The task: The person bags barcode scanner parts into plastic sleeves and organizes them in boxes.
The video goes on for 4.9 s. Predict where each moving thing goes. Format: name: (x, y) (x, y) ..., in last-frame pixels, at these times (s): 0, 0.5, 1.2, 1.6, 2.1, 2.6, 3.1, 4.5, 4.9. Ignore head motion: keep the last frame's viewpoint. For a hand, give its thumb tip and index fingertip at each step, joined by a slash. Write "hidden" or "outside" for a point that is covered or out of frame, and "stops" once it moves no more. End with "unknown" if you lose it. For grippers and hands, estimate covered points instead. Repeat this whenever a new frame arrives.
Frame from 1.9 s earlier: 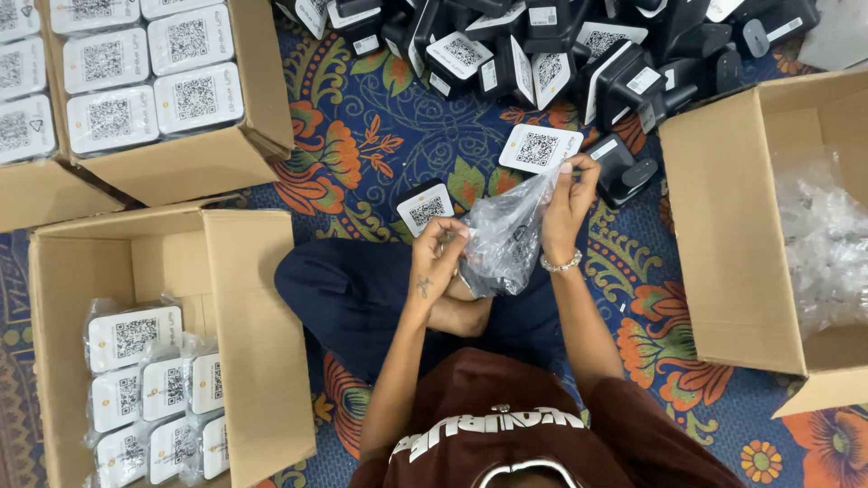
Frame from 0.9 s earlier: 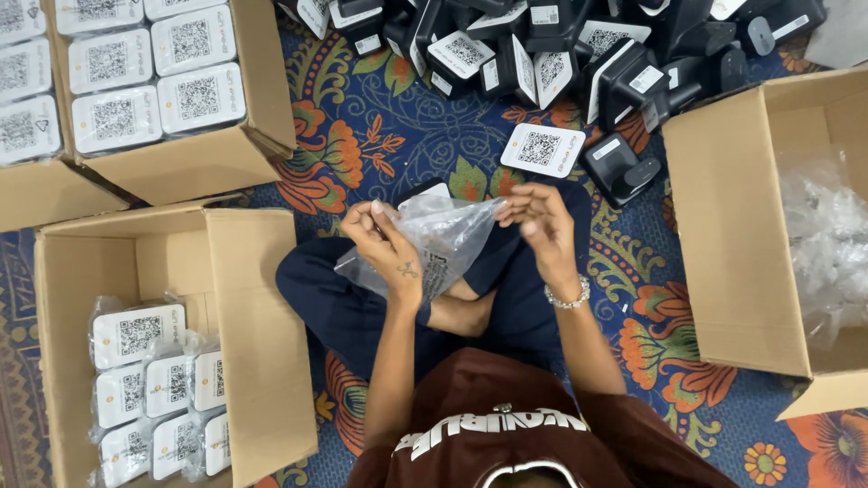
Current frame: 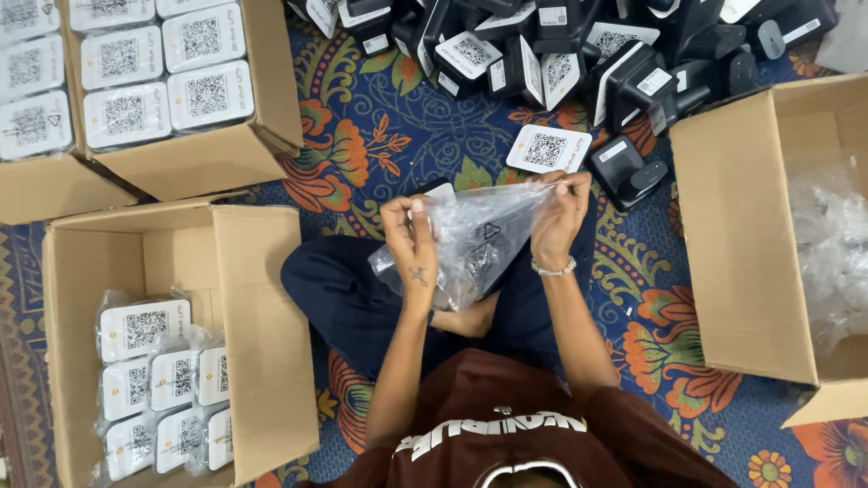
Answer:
clear plastic sleeve: (468, 241) (480, 240) (435, 254) (438, 223) (536, 223) (554, 218) (545, 190) (529, 213) (522, 210)
left hand: (417, 206)/(415, 207) (415, 206)/(399, 197) (418, 131)/(421, 134) (414, 133)/(414, 133) (445, 156)/(440, 156) (475, 169)/(479, 156) (485, 168)/(472, 136) (445, 235)/(438, 224) (454, 248)/(449, 196)
right hand: (560, 186)/(564, 186) (552, 174)/(558, 178) (516, 241)/(502, 227) (455, 294)/(475, 263) (622, 219)/(634, 213) (651, 201)/(659, 200) (657, 211)/(625, 215) (606, 229)/(590, 234) (596, 207)/(590, 215)

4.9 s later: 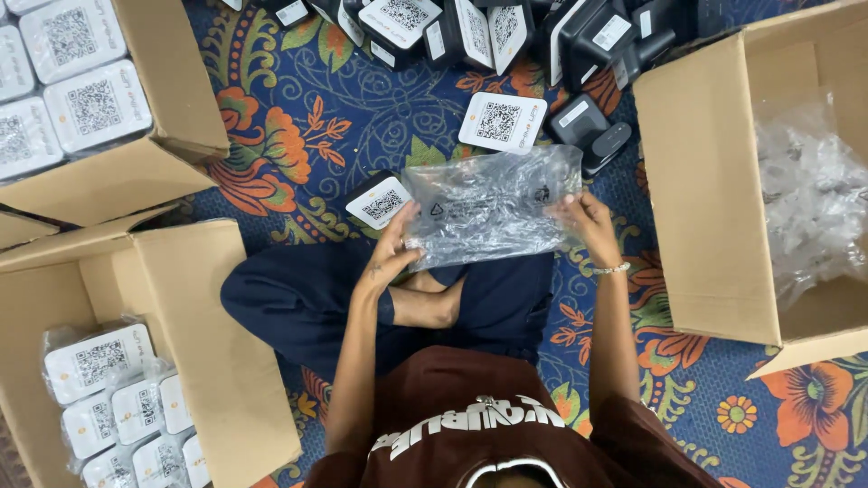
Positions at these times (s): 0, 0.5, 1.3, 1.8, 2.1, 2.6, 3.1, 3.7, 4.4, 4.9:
clear plastic sleeve: (491, 207) (472, 202) (320, 256) (330, 288) (256, 260) (215, 233) (199, 223) (221, 211) (295, 225) (266, 219)
black device with white QR face: (380, 202) (380, 202) (380, 202) (380, 202) (380, 202) (402, 180) (421, 161) (416, 113) (417, 115) (419, 159)
left hand: (422, 254)/(412, 199) (409, 232)/(398, 197) (275, 261)/(246, 233) (362, 182)/(340, 174) (346, 193)/(363, 172) (367, 189)/(342, 175) (320, 147)/(321, 132) (360, 164)/(348, 157) (367, 187)/(371, 176) (338, 179)/(343, 168)
right hand: (569, 198)/(563, 206) (559, 183)/(550, 189) (367, 146)/(361, 136) (366, 170)/(368, 151) (373, 172)/(363, 148) (399, 179)/(402, 174) (438, 153)/(440, 147) (441, 121)/(422, 136) (442, 132)/(423, 138) (440, 162)/(442, 135)

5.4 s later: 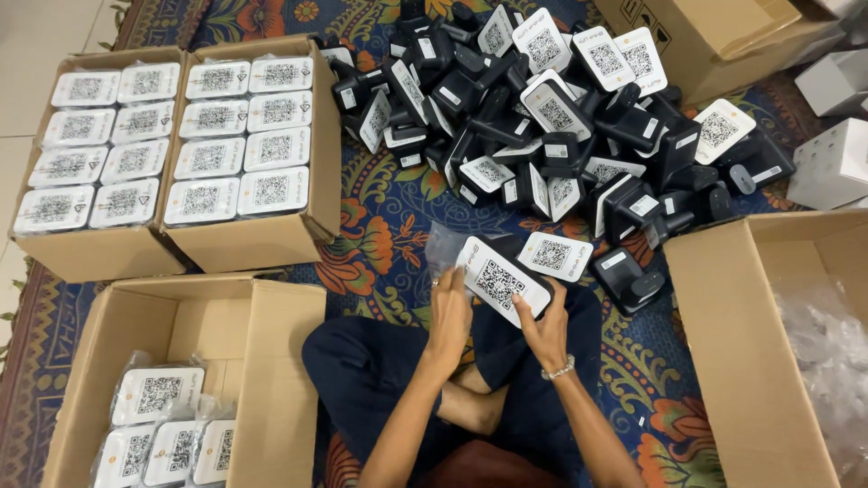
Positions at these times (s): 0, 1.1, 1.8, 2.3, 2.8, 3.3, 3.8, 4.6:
clear plastic sleeve: (448, 258) (436, 262) (443, 307) (402, 295) (417, 295) (468, 261) (489, 296) (494, 298)
black device with white QR face: (502, 281) (526, 286) (509, 298) (560, 299) (508, 316) (520, 293) (502, 301) (494, 294)
left hand: (457, 290)/(459, 267) (513, 321)/(529, 287) (520, 324)/(539, 290) (465, 293)/(474, 248) (471, 319)/(494, 265) (486, 327)/(511, 290) (546, 360)/(565, 320) (534, 352)/(552, 321)
right hand: (515, 297)/(542, 277) (544, 300)/(557, 283) (536, 315)/(551, 291) (586, 313)/(565, 315) (532, 313)/(527, 290) (543, 309)/(547, 296) (549, 334)/(543, 319) (509, 324)/(501, 312)

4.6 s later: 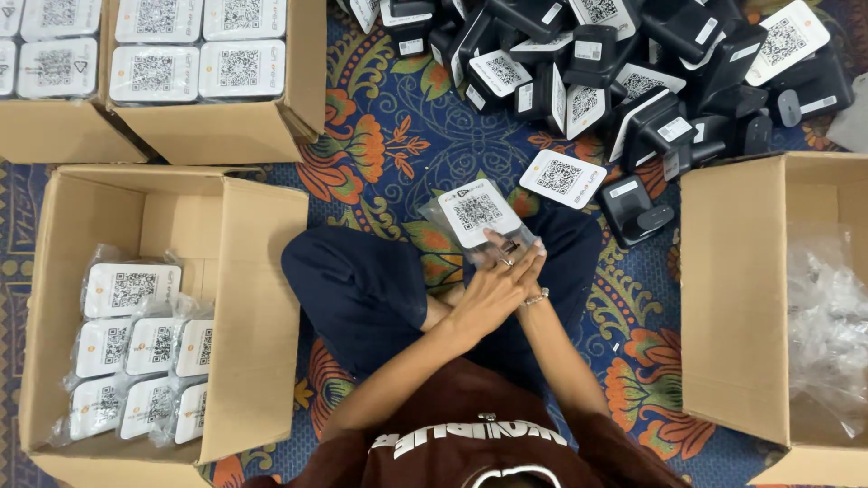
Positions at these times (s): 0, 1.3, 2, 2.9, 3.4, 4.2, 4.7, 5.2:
clear plastic sleeve: (477, 221) (464, 197) (460, 213) (462, 208) (465, 175) (456, 172) (447, 214) (456, 223)
black device with white QR face: (479, 217) (464, 198) (460, 210) (462, 208) (465, 175) (458, 172) (447, 214) (456, 223)
left hand: (518, 283)/(539, 252) (412, 203)/(410, 195) (427, 242)/(427, 234) (433, 222)/(430, 212) (431, 182)/(429, 181) (437, 209)/(440, 168) (438, 218)/(425, 190) (450, 224)/(443, 206)
right hand: (491, 247)/(484, 234) (514, 205)/(515, 198) (506, 224)/(500, 218) (493, 205)/(500, 195) (491, 178)/(500, 166) (466, 183)/(484, 154) (449, 211)/(444, 181) (455, 221)/(461, 204)

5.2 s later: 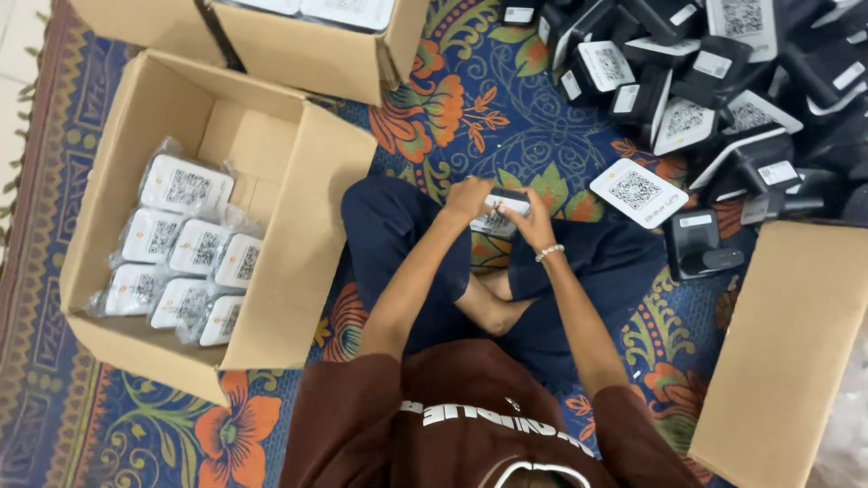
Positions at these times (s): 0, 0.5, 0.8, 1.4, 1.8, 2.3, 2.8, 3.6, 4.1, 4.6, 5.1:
clear plastic sleeve: (500, 213) (469, 181) (218, 176) (187, 195) (205, 215) (198, 223) (210, 215) (221, 216) stops
black device with white QR face: (500, 213) (469, 182) (218, 176) (187, 195) (203, 217) (197, 225) (208, 216) (221, 216) stops
black device with white QR face: (639, 192) (639, 192) (639, 192) (639, 192) (639, 192) (639, 192) (639, 192) (639, 192) (600, 166) (549, 157) (490, 193)
left hand: (491, 212)/(489, 192) (461, 188)/(460, 172) (298, 154)/(284, 117) (215, 184)/(203, 154) (227, 218)/(208, 188) (221, 233)/(201, 204) (225, 224)/(198, 198) (403, 116)/(386, 63) (561, 203)/(557, 166) (523, 160)/(515, 146) (453, 189)/(449, 168)
right hand: (499, 210)/(510, 195) (478, 193)/(485, 167) (315, 165)/(297, 129) (318, 213)/(327, 206) (317, 211)/(325, 207) (311, 214)/(318, 209) (311, 210)/(319, 206) (605, 222)/(642, 215) (604, 178)/(643, 180) (568, 194)/(581, 184) (639, 221)/(651, 208)

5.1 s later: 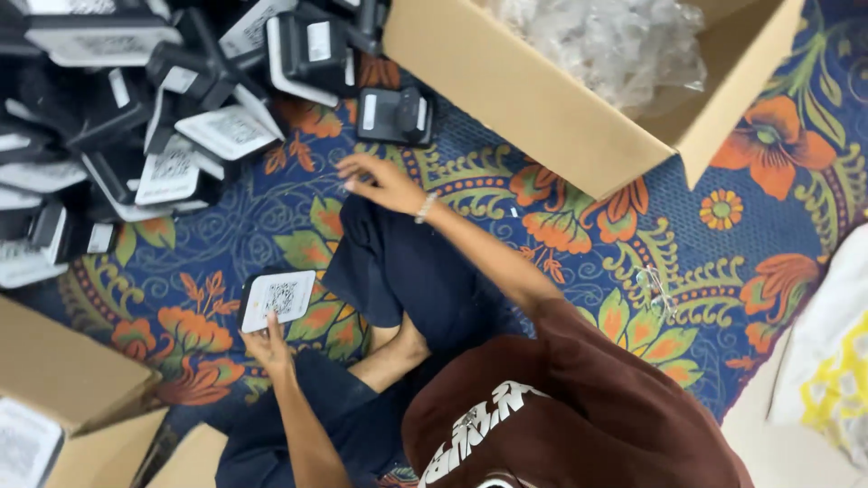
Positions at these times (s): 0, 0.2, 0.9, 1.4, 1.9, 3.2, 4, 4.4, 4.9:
clear plastic sleeve: hidden hidden (652, 48) (527, 91) (361, 234) (256, 427) (253, 389) (316, 314) (315, 317)
left hand: (273, 315)/(250, 310) (306, 311)/(306, 308) (370, 259)/(344, 241) (387, 248)/(377, 230) (309, 292)/(299, 288) (296, 379)/(295, 384) (290, 380)/(288, 386) (307, 371)/(308, 370) (303, 369)/(278, 361)
right hand: (347, 185)/(339, 167) (511, 108)/(509, 94) (672, 68)/(702, 44) (572, 77)/(561, 58) (410, 188)/(409, 190) (303, 326)/(287, 324) (289, 286)/(287, 281) (298, 217)/(303, 214) (304, 208)/(312, 205)

